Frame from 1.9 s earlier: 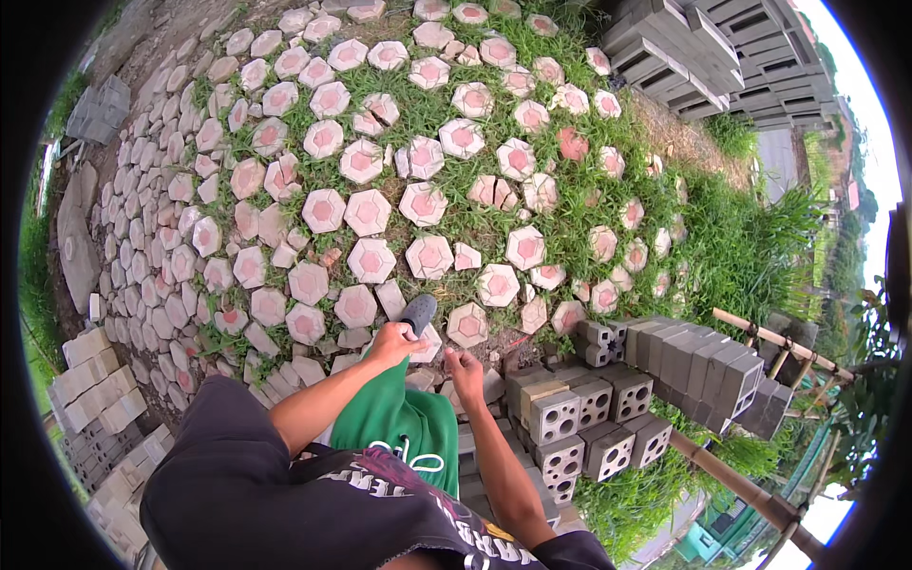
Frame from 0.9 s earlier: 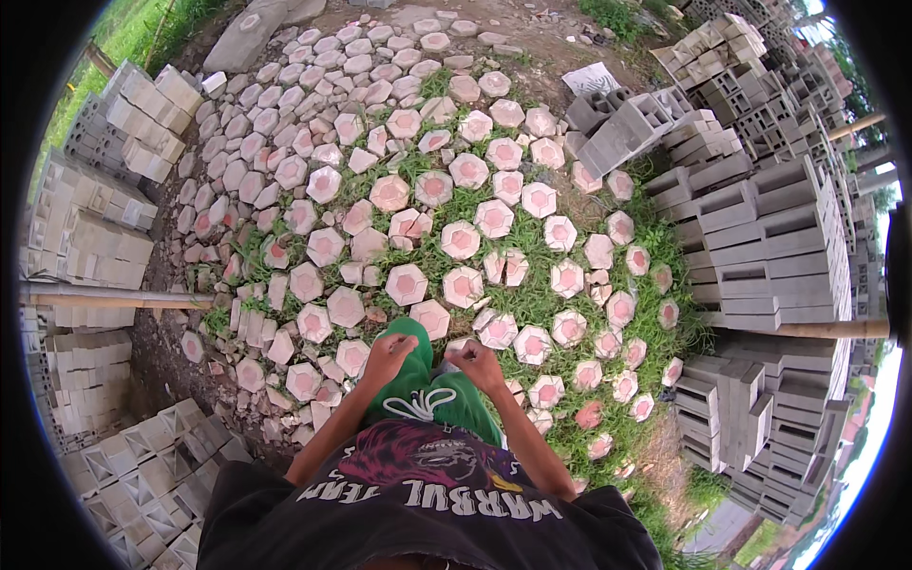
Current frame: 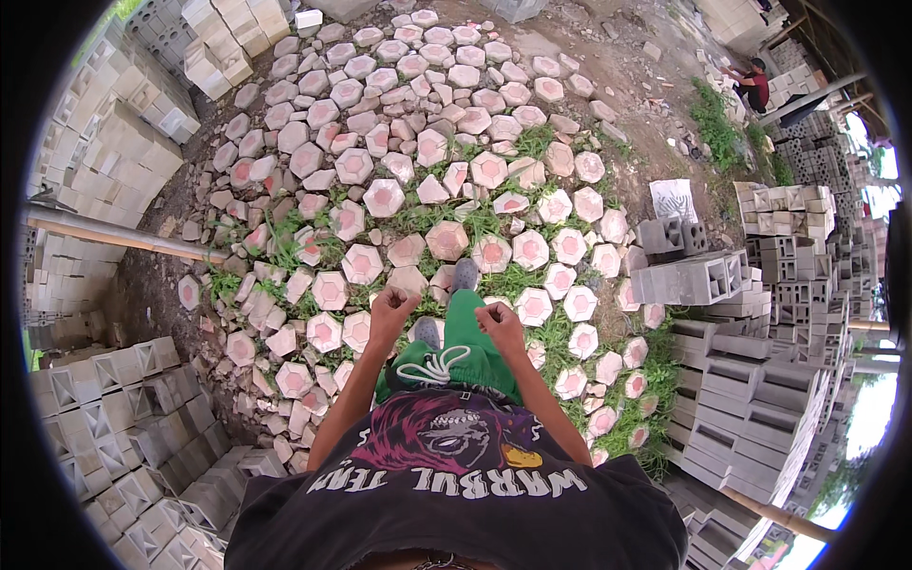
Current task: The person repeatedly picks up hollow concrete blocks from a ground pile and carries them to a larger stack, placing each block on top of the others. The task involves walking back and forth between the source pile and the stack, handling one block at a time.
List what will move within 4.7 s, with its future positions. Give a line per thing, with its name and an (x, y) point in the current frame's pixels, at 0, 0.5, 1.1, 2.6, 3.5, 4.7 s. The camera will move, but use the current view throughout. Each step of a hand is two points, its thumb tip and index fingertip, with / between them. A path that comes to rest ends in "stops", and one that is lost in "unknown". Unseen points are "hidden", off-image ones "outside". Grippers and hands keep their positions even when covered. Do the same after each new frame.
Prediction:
left hand: (416, 297)/(406, 302) (413, 162)/(400, 180) (438, 77)/(426, 86) (547, 0)/(538, 2) outside outside
right hand: (479, 310)/(482, 316) (474, 160)/(486, 169) (491, 97)/(492, 114) (567, 13)/(572, 24) outside outside

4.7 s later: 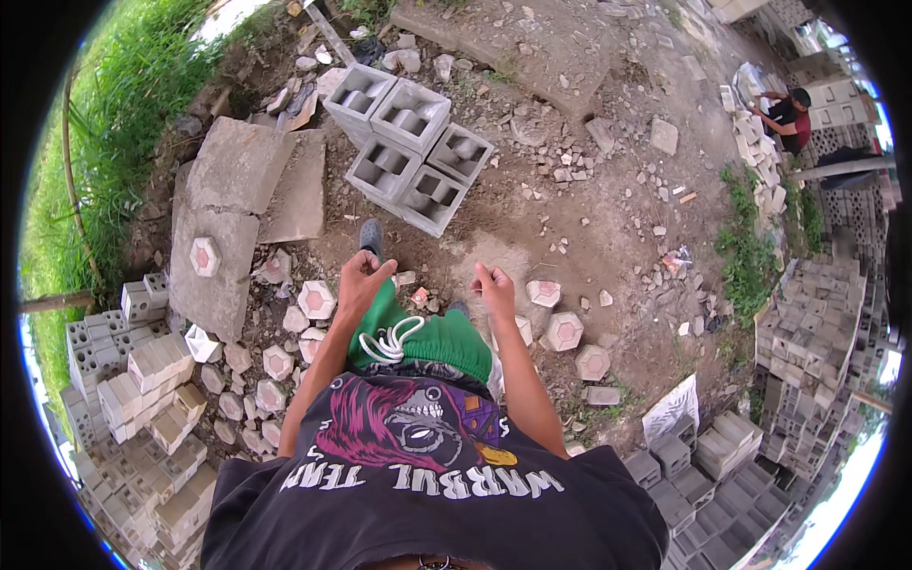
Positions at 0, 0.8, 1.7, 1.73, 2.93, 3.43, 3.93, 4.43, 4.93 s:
square gray hollow concrete block: (383, 168) (383, 168) (383, 168) (383, 168) (377, 175) (378, 185) (368, 193) (341, 216) (349, 195)
left hand: (392, 264)/(377, 274) (336, 156)/(339, 165) (373, 169)/(369, 167) (373, 170)/(368, 168) (362, 182)/(360, 182) (367, 159)/(373, 170) (346, 171)/(356, 179) (313, 195)/(325, 213) (344, 159)/(357, 188)
right hand: (480, 264)/(478, 279) (367, 211)/(370, 219) (396, 193)/(421, 190) (395, 192)/(421, 190) (395, 188)/(410, 196) (408, 221)/(398, 221) (399, 222)/(391, 218) (405, 241)/(386, 228) (418, 211)/(405, 204)

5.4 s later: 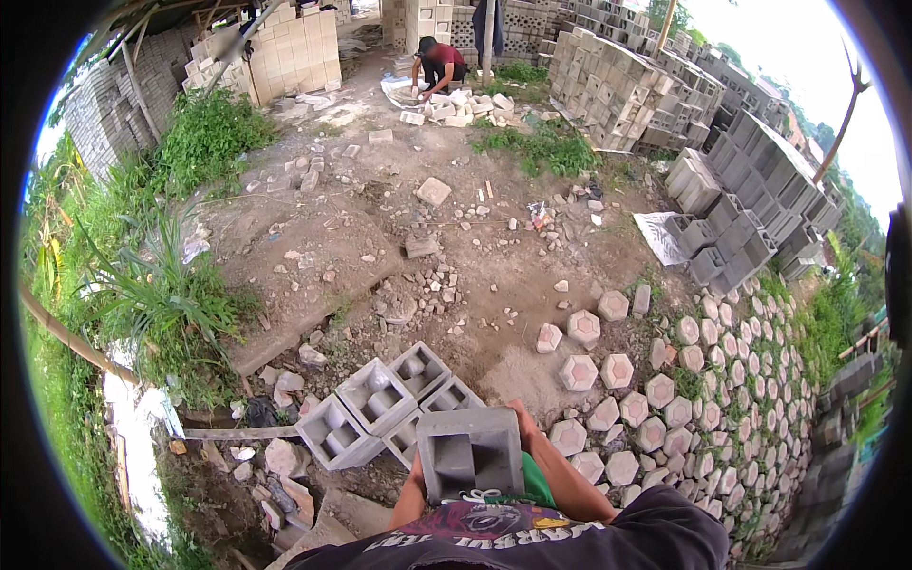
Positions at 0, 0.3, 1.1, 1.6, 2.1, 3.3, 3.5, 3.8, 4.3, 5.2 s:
square gray hollow concrete block: (469, 453) (484, 426) (577, 342) (570, 269) (572, 227) (671, 190) (682, 183) (694, 191) (730, 207) (767, 252)
right hand: (507, 403)/(491, 414) (530, 378)/(513, 387) (627, 317)/(606, 323) (612, 256)/(594, 261) (615, 224)/(599, 223) (699, 206)/(688, 201) (708, 202)/(698, 199) (716, 212)/(708, 208) (751, 228)/(743, 225) (780, 274)/(774, 274)

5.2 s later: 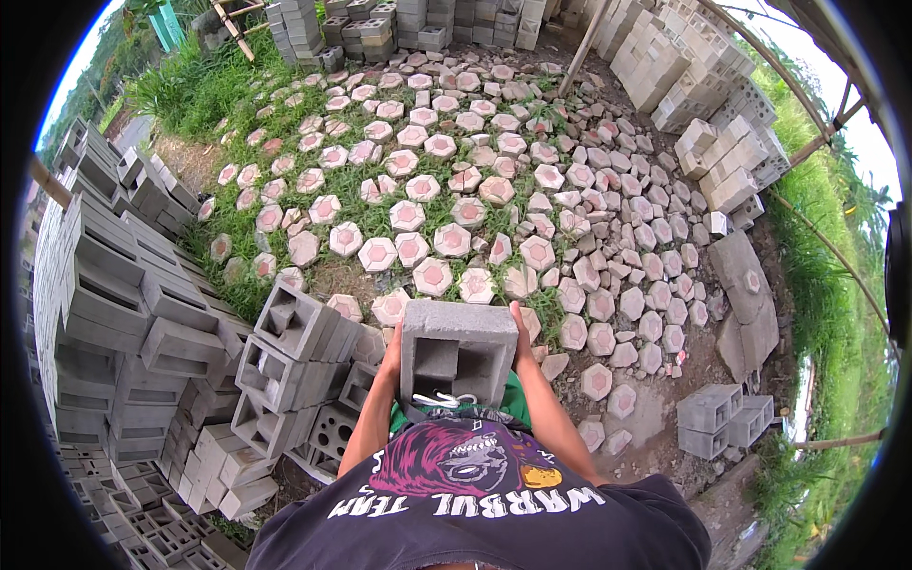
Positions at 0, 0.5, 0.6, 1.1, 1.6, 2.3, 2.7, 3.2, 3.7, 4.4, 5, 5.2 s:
square gray hollow concrete block: (457, 355) (452, 267) (454, 250) (463, 207) (458, 144) (406, 118) (390, 86) (412, 66) (421, 52) (420, 37) (443, 21) (448, 20)
left hand: (399, 316)/(422, 318) (397, 240)/(420, 244) (397, 228)/(421, 233) (408, 191)/(425, 199) (413, 126)/(427, 139) (361, 118)/(377, 127) (355, 86)/(364, 90) (381, 54)/(392, 66) (396, 47)/(406, 60) (400, 24)/(409, 35) (420, 12)/(427, 23) (426, 10)/(433, 20)
right hand: (516, 304)/(488, 310) (497, 211)/(473, 226) (498, 195)/(475, 211) (511, 152)/(487, 166) (504, 106)/(481, 117) (430, 72)/(419, 90) (413, 50)/(403, 64) (445, 45)/(428, 54) (455, 30)/(439, 37) (454, 27)/(440, 33) (468, 8)/(456, 15) (473, 9)/(461, 16)

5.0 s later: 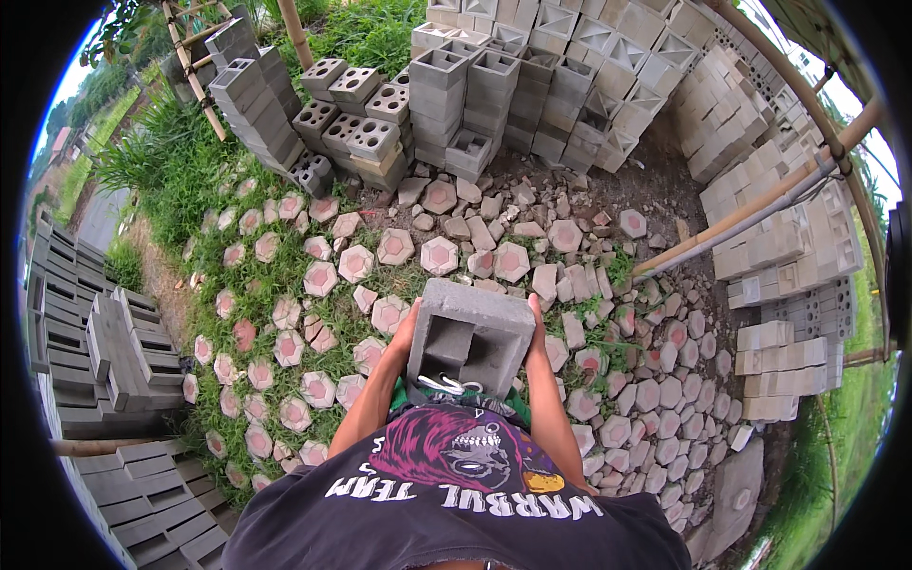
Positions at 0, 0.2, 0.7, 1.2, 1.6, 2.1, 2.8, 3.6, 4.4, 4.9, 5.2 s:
square gray hollow concrete block: (470, 338) (488, 322) (526, 274) (536, 191) (511, 157) (494, 123) (507, 146) (482, 158) (482, 158) (478, 145) (472, 135)
left hand: (420, 300)/(438, 308) (436, 287)/(452, 298) (480, 235)/(495, 249) (498, 167)/(508, 186) (468, 154)/(483, 169) (457, 151)/(472, 161) (480, 165)/(492, 178) (456, 164)/(463, 178) (456, 168)/(463, 181) (457, 165)/(465, 166) (451, 154)/(459, 154)
right hand: (536, 295)/(504, 302) (548, 285)/(517, 291) (585, 256)/(555, 256) (591, 180)/(564, 182) (555, 130)/(531, 143) (499, 103)/(491, 120) (524, 139)/(519, 155) (500, 154)/(495, 161) (510, 165)/(498, 173) (506, 146)/(494, 149) (499, 137)/(488, 139)

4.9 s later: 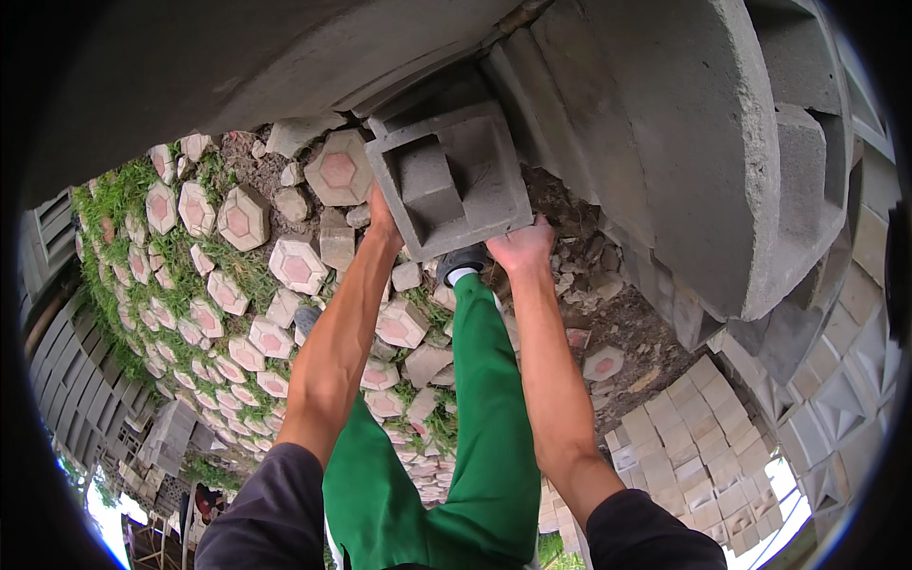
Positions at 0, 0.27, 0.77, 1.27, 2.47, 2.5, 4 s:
square gray hollow concrete block: (450, 180) (452, 146) (450, 145) (450, 144) (447, 143) (447, 143) hidden
left hand: (382, 166)/(411, 164) (380, 136)/(415, 132) (399, 157)/(410, 151) (404, 136)/(397, 137) (403, 288)/(417, 272) (396, 303)/(409, 287) (180, 512)/(192, 510)
right hand: (533, 207)/(506, 184) (539, 176)/(512, 152) (527, 181)/(513, 175) (485, 163)/(500, 162) (416, 283)/(412, 280) (408, 297)/(404, 294) (172, 509)/(166, 495)

